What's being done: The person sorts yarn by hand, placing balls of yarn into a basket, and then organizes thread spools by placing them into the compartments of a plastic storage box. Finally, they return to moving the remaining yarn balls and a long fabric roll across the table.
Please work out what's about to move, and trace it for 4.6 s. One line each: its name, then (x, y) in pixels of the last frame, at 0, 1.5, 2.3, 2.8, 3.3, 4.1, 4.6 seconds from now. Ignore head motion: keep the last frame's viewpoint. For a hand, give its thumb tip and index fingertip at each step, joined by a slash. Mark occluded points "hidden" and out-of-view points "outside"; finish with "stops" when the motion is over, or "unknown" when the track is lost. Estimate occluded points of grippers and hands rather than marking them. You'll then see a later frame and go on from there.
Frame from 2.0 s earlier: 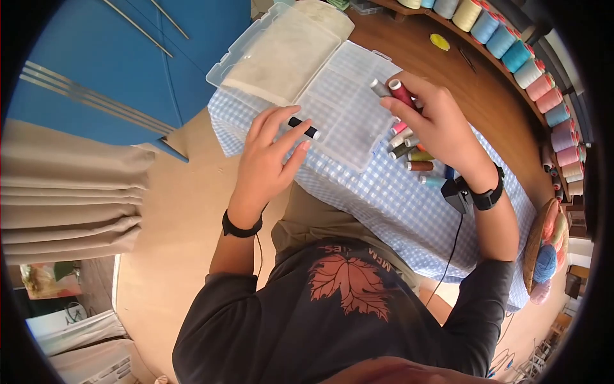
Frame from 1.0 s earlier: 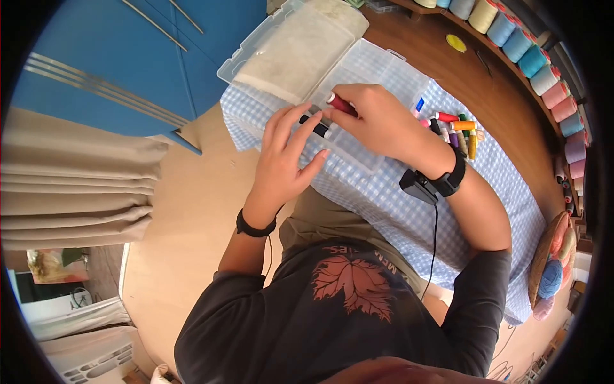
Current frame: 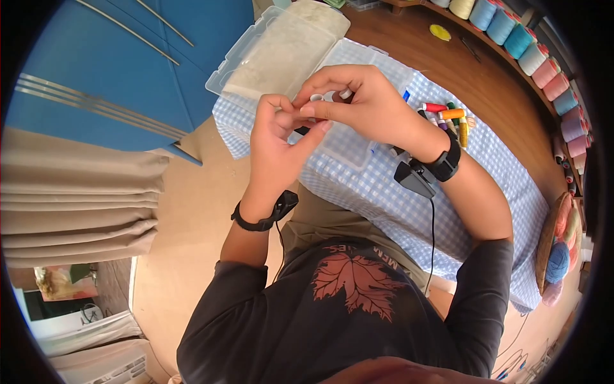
maroon thread spool: (316, 101) (325, 113) (325, 113) (325, 113) (325, 113) (325, 113) hidden
dark brown thread spool: (342, 96) (322, 98) (337, 106) stops
light gray thread spool: hidden hidden (429, 135) (429, 135) (434, 147) (334, 98) hidden
red thread spool: (435, 107) (435, 107) (435, 107) (435, 107) (430, 107) (420, 75) (385, 59)
green thread spool: (451, 107) (451, 107) (451, 107) (451, 107) (451, 107) (451, 107) (410, 95)
left hand: (324, 126)/(300, 104) (300, 127)/(306, 113) (332, 138)/(322, 103) (428, 198)/(439, 158) (427, 174)/(437, 154) (336, 113)/(325, 93) (347, 133)/(345, 99)
right hand: (309, 111)/(302, 103) (332, 108)/(331, 99) (380, 79)/(376, 73) (430, 101)/(427, 90) (446, 103)/(438, 90) (434, 85)/(429, 71) (393, 62)/(384, 47)

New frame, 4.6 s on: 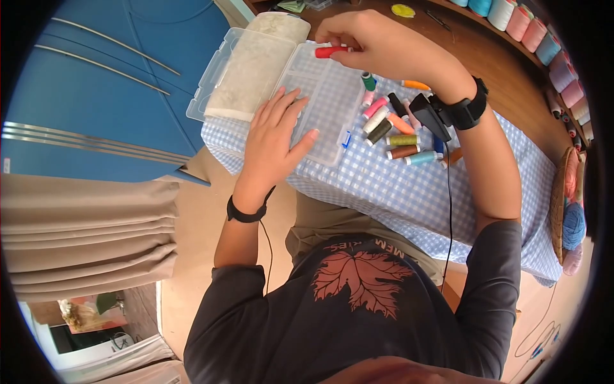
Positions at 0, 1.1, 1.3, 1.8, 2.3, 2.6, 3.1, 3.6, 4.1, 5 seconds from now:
red thread spool: (330, 52) (281, 50) (282, 48) (292, 40) (306, 28) (306, 47) (305, 54) (308, 67) (293, 82) (299, 95)
green thread spool: (368, 81) (327, 73) (326, 87) (334, 111) (315, 126) (326, 134) (304, 102) (305, 79) stops
left hand: (314, 132)/(306, 100) (320, 104)/(309, 82) (320, 101)/(303, 78) (334, 101)/(329, 72) (313, 128)/(330, 114) (311, 140)/(323, 129) (303, 123)/(310, 108) (298, 111)/(302, 94) (299, 120)/(297, 105) (305, 126)/(294, 94)
right hand: (338, 53)/(326, 41) (295, 52)/(280, 42) (298, 53)/(281, 43) (296, 52)/(284, 50) (307, 39)/(305, 34) (315, 54)/(311, 39) (313, 63)/(312, 48) (323, 74)/(320, 63) (310, 85)/(311, 77) (314, 91)/(306, 88)

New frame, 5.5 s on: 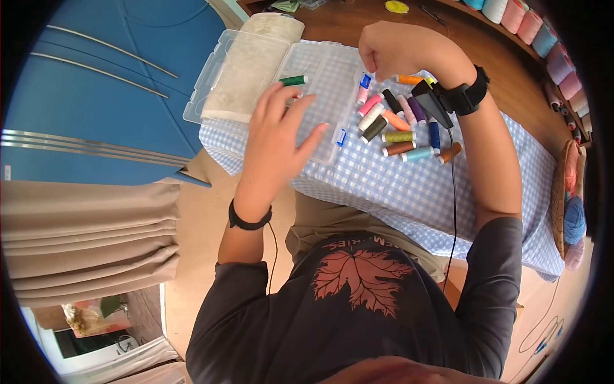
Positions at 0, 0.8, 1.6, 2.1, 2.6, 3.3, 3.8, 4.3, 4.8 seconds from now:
dark olive thread spool: (374, 129) (381, 122) (381, 136) (289, 75) (299, 85) stops
light pink thread spool: (363, 93) (364, 93) (391, 73) (393, 75) (392, 73) (307, 50) (294, 69) (300, 69) (300, 69)
left hand: (317, 123)/(309, 95) (368, 143)/(374, 130) (369, 148)/(375, 132) (276, 84)/(284, 70) (298, 96)/(296, 78) (312, 115)/(296, 75) (311, 116)/(296, 77) (291, 106)/(281, 81) (388, 176)/(399, 155)
right hand: (384, 76)/(378, 68) (382, 85)/(376, 78) (406, 65)/(414, 53) (393, 84)/(412, 58) (393, 79)/(409, 57) (321, 50)/(328, 46) (323, 70)/(317, 68) (332, 70)/(311, 62) (349, 66)/(345, 64)

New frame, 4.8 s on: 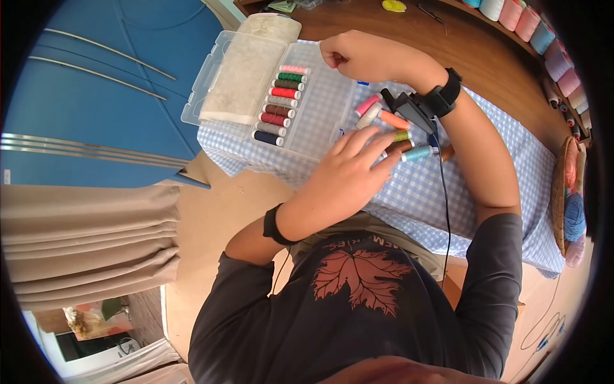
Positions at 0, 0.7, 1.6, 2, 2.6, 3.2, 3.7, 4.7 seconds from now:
brown thread spool: (399, 147) hidden (308, 61) (302, 61) stops
white thread spool: (368, 116) (370, 119) (363, 120) (350, 84) (298, 54) stops
left hand: (387, 176)/(397, 154) (379, 174)/(395, 162) (300, 78)/(311, 61) (307, 94)/(305, 65) (308, 101)/(302, 68) (347, 123)/(349, 90) (370, 114)/(383, 112) (339, 63)/(343, 56)
right hand: (347, 66)/(342, 64) (386, 107)/(380, 96) (390, 117)/(384, 105) (378, 94)/(380, 84) (311, 55)/(315, 51) (406, 62)/(406, 52) (420, 84)/(416, 69) (419, 77)/(415, 66)

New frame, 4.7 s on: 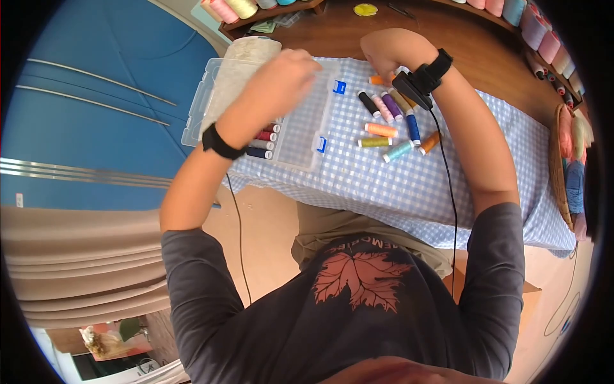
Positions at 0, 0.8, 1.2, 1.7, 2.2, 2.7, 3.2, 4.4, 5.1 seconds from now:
yellow-green thread spool: (374, 142) (354, 128) (290, 152) (290, 158) stops
orange thread spool: (380, 81) (381, 80) (332, 63) (282, 130) (280, 149) (285, 149) stops
light blue thread spool: (398, 151) (398, 151) (398, 151) (398, 151) (398, 151) (398, 151) (395, 163) (293, 141) hidden
peach thread spool: (381, 130) (381, 130) (381, 130) (381, 130) (381, 130) (381, 130) (370, 137) (292, 131) (291, 130)
left hand: (311, 76)/(315, 68) (345, 142)/(358, 114) (280, 163)/(286, 147) (278, 167)/(286, 159) (275, 178)/(282, 167) (356, 187)/(366, 177) (379, 178)/(390, 164) (299, 153)/(288, 133) (305, 154)/(302, 136)
right hand: (395, 75)/(390, 66) (395, 83)/(392, 68) (340, 65)/(348, 57) (294, 133)/(300, 125) (291, 149)/(297, 144) (372, 98)/(375, 98) (384, 135)/(384, 126) (314, 141)/(303, 132) (346, 87)/(339, 83)

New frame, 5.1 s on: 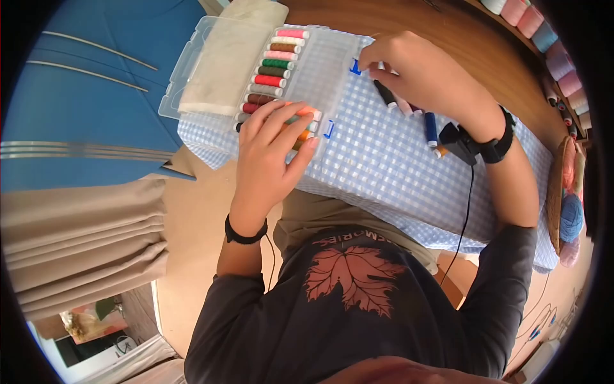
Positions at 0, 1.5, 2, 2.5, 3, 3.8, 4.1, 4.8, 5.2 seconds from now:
black thread spool: (385, 93) (378, 154) (319, 104) (303, 99) (303, 99) (303, 99) (303, 99) (303, 99) hidden
pale pink thread spool: (403, 105) (358, 81) (329, 83) (303, 94) (315, 91) (315, 91) (315, 91) (315, 91) hidden
mustard thread spool: (427, 90) (427, 90) (427, 90) (427, 90) (427, 90) (423, 88) (353, 117) (318, 84) (310, 81)
bright yellow thread spool: (427, 74) (427, 74) (427, 74) (427, 74) (427, 74) (418, 59) (366, 88) (347, 66) (341, 71)
left hand: (311, 139)/(310, 118) (371, 171)/(391, 151) (313, 115)/(316, 100) (320, 137)/(312, 106) (357, 167)/(354, 124) (390, 173)/(397, 144) (357, 137)/(336, 111) (314, 98)/(317, 82) (340, 134)/(326, 88)
right hand: (373, 69)/(365, 63) (370, 94)/(372, 77) (346, 91)/(350, 80) (332, 102)/(323, 94) (429, 64)/(425, 50) (414, 69)/(414, 56) (348, 110)/(338, 90) (351, 68)/(349, 61) (336, 76)/(341, 60)

